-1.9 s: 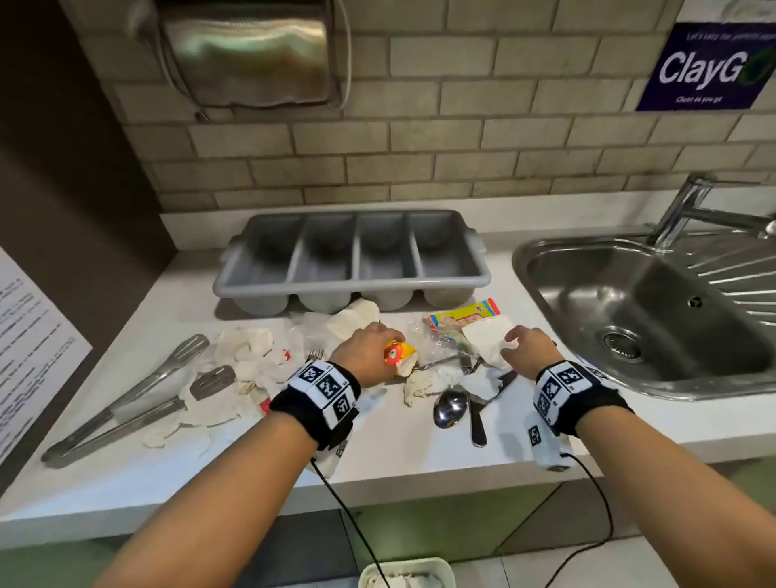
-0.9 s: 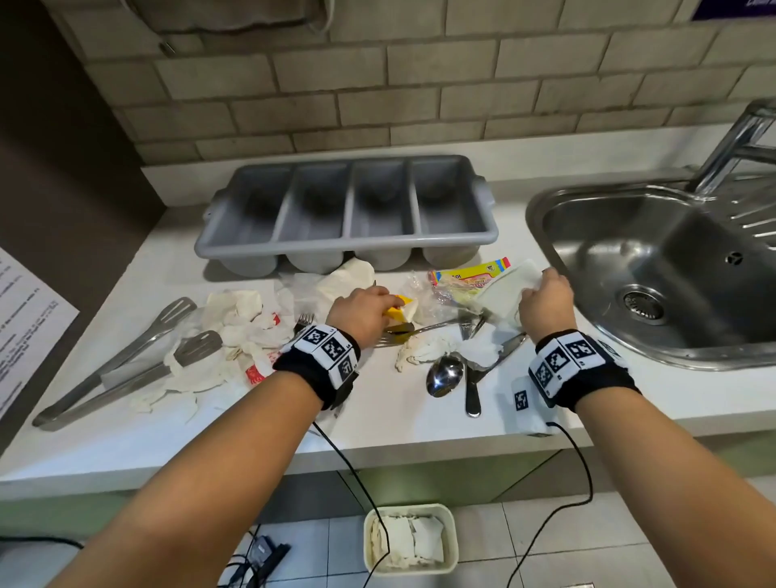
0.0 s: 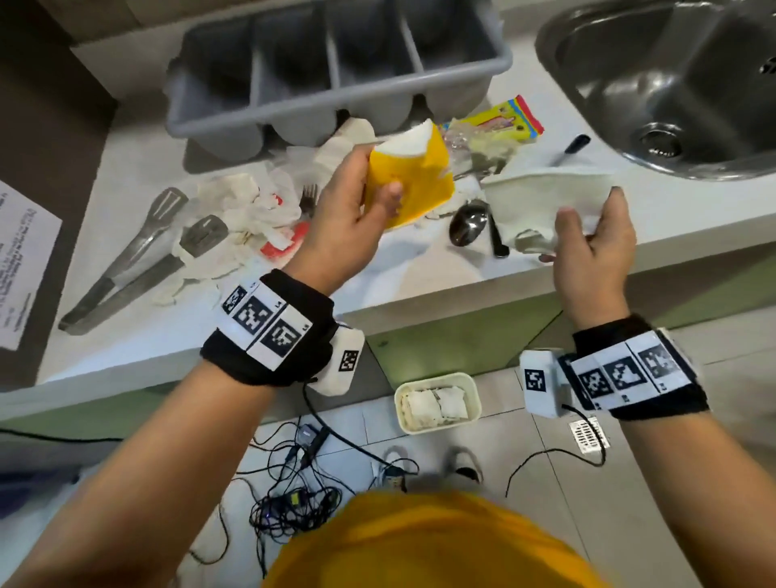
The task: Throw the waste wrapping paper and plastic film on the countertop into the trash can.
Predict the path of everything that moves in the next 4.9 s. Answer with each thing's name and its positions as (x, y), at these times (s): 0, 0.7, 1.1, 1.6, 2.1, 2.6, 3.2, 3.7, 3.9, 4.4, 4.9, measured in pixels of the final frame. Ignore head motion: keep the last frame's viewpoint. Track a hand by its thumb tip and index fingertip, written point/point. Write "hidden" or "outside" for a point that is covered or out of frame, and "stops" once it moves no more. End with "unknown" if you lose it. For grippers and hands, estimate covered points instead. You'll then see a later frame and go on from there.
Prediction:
small yellow cardboard box: (411, 175) (422, 394) (415, 398) (419, 401) (440, 399) stops
flattened white paper carton: (546, 209) (481, 377) (471, 384) (459, 389) (460, 400) hidden hidden hidden hidden hidden hidden
crumpled tissue with clear plastic film: (443, 202) (443, 202) (443, 202) (443, 202) (443, 202) (443, 202) (443, 202) (443, 202) (447, 195) (448, 157) (422, 149)
thin white tissue: (506, 185) (506, 185) (506, 185) (506, 185) (506, 185) (506, 185) (506, 185) (506, 185) (496, 138) (479, 140) (485, 106)
left hand: (397, 185)/(387, 157) (417, 389)/(419, 369) (422, 389)/(422, 376) (426, 393)/(426, 384) (444, 398)/(444, 393) (484, 391)/(489, 384) (437, 230)/(441, 220) (428, 218)/(457, 201) (439, 211)/(441, 192) (440, 175)/(451, 138) (412, 145)/(408, 142)
right hand: (563, 208)/(567, 203) (500, 382)/(495, 375) (485, 394)/(481, 392) (467, 398)/(466, 396) (466, 419)/(466, 412) (493, 392)/(489, 380) (503, 251)/(492, 246) (522, 182)/(509, 169) (513, 160)/(507, 136) (499, 158)/(487, 137) (516, 132)/(502, 124)

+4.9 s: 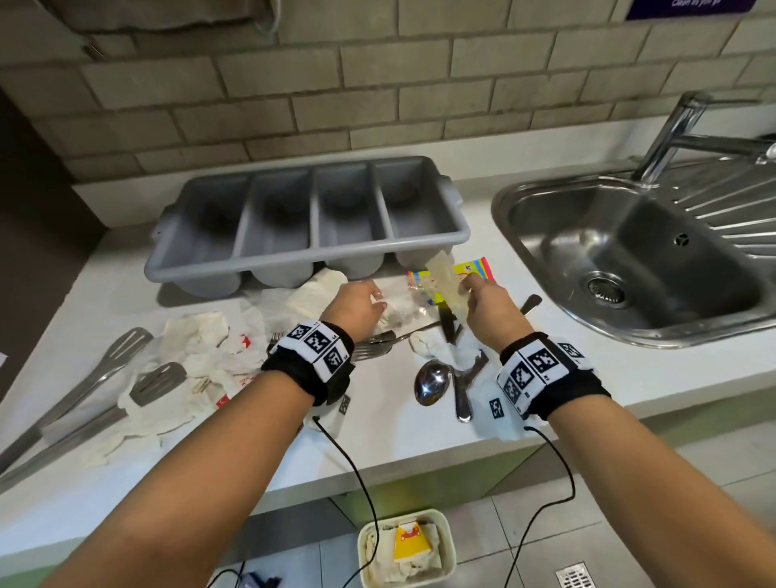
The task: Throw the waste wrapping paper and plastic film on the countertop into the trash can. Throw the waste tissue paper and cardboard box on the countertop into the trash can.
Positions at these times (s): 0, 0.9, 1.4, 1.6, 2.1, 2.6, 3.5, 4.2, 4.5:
crumpled tissue with clear plastic film: (390, 306) (369, 297) (407, 436) (402, 503) (394, 544) (394, 547) (401, 555) stops
thin white tissue: (446, 282) (463, 292) (468, 455) (458, 503) (423, 533) (420, 545) (429, 556) stops
left hand: (382, 301)/(378, 296) (355, 307)/(341, 279) (382, 457)/(385, 414) (380, 533)/(383, 483) (389, 560)/(382, 534) (394, 556)/(384, 537) (406, 558)/(403, 547) (464, 547)/(468, 530) (386, 426)/(392, 409)
right hand: (475, 300)/(464, 289) (491, 320)/(482, 301) (505, 447)/(486, 434) (479, 497)/(473, 471) (436, 535)/(434, 528) (441, 556)/(438, 544) (442, 576)/(442, 560) (466, 538)/(456, 528) (448, 449)/(436, 436)

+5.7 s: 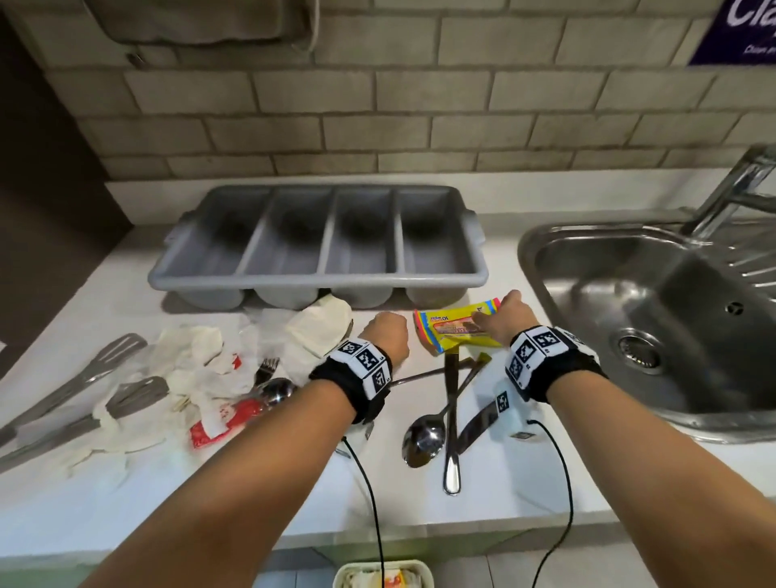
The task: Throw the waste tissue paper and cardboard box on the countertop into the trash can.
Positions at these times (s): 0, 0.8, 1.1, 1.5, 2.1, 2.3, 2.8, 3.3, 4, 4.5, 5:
yellow baby wipes packet: (458, 326) (455, 327) (455, 324) (448, 327) (429, 538) outside outside outside outside outside outside
cream paper carton: (320, 325) (333, 314) (336, 308) (323, 301) (286, 482) (303, 586) outside outside outside (368, 586) (368, 586)
left hand: (398, 343)/(403, 340) (341, 349)/(320, 313) (326, 322)/(326, 316) (303, 309)/(314, 293) (238, 522)/(249, 477) outside outside outside outside/(378, 585) outside/(374, 564) outside
right hand: (473, 319)/(504, 305) (468, 329)/(486, 316) (473, 320)/(484, 310) (478, 330)/(484, 308) (462, 564)/(485, 543) outside outside outside outside outside outside

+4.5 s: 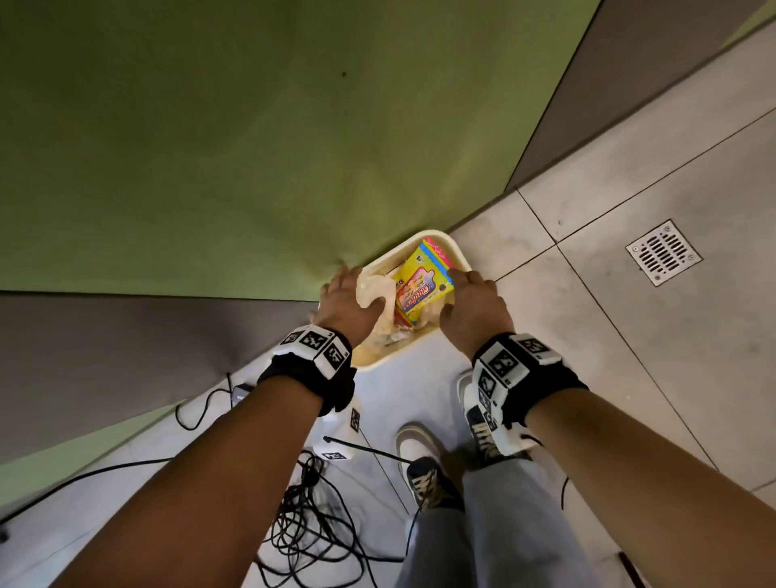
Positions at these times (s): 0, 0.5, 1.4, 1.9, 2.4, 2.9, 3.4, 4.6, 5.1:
left hand: (383, 298)/(357, 269) (380, 287)/(391, 266) unknown
right hand: (451, 309)/(452, 270) (456, 338)/(443, 301) unknown

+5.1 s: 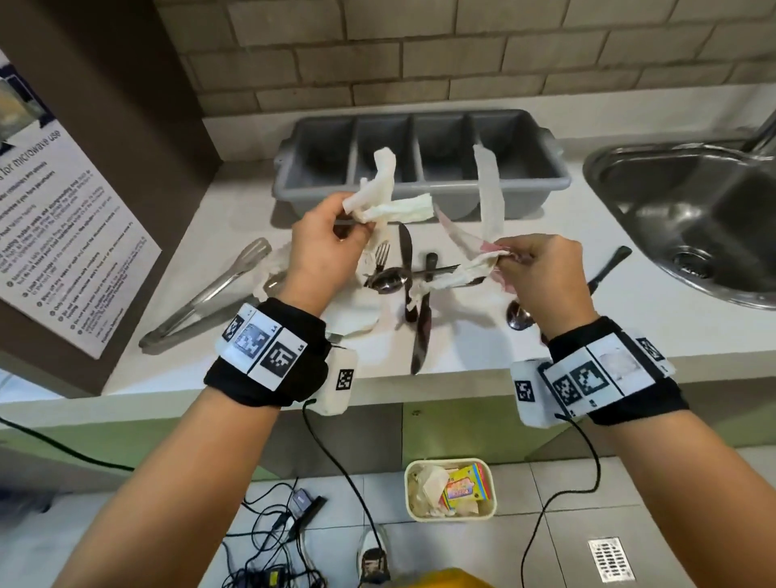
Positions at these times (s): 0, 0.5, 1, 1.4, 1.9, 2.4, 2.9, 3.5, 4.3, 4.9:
torn white tissue strips: (384, 204) (537, 410) (487, 480) (459, 481) (444, 482) (448, 480) (441, 482) stops
clear plastic wrapper with red print: (487, 252) (597, 403) (507, 468) (473, 483) (450, 492) (458, 497) stops
left hand: (373, 224)/(374, 201) (519, 417)/(537, 389) (479, 480)/(483, 466) (449, 482)/(452, 475) (437, 483)/(437, 484) (440, 494)/(443, 483) (459, 480)/(461, 476) (526, 440)/(530, 425) (301, 299)/(300, 287) (290, 338)/(290, 303)
right hand: (507, 263)/(491, 246) (599, 411)/(592, 382) (514, 505)/(505, 493) (473, 492)/(473, 496) (467, 485)/(463, 486) (467, 490)/(474, 475) (487, 513)/(483, 501) (522, 475)/(501, 460) (428, 327)/(414, 313) (347, 316)/(368, 280)

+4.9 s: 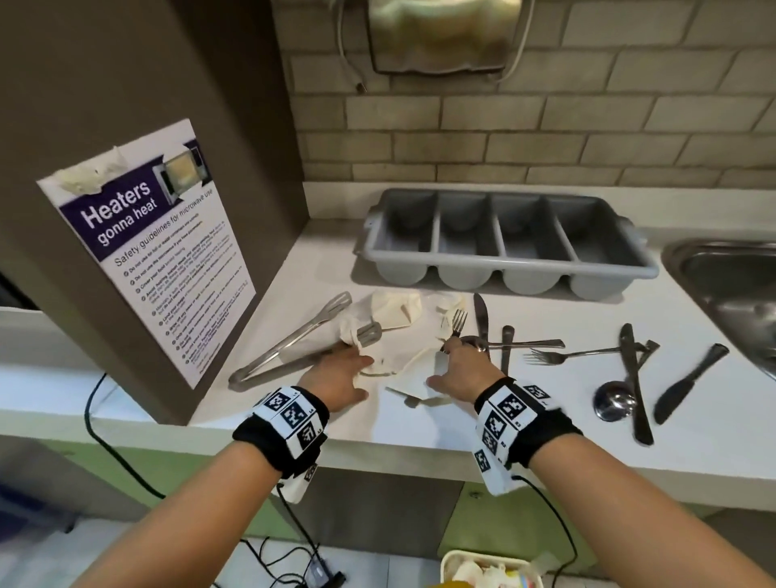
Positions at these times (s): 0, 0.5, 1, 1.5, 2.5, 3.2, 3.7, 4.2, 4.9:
flat white cardboard piece: (420, 379) (426, 366) (501, 339) (519, 346) (624, 400) outside outside outside outside
crumpled white tissue scraps: (364, 360) (371, 357) (441, 317) (455, 318) (536, 379) outside (497, 580) outside (506, 587)
left hand: (367, 394)/(369, 359) (357, 346)/(373, 341) (436, 300)/(451, 288) (443, 309)/(448, 303) (533, 377)/(547, 374) outside/(528, 587) outside (481, 578)/(479, 578) outside/(494, 567)
right hand: (428, 380)/(448, 346) (443, 362)/(449, 338) (523, 344)/(534, 337) (538, 352)/(546, 345) (644, 414)/(646, 397) outside outside outside/(509, 586) outside

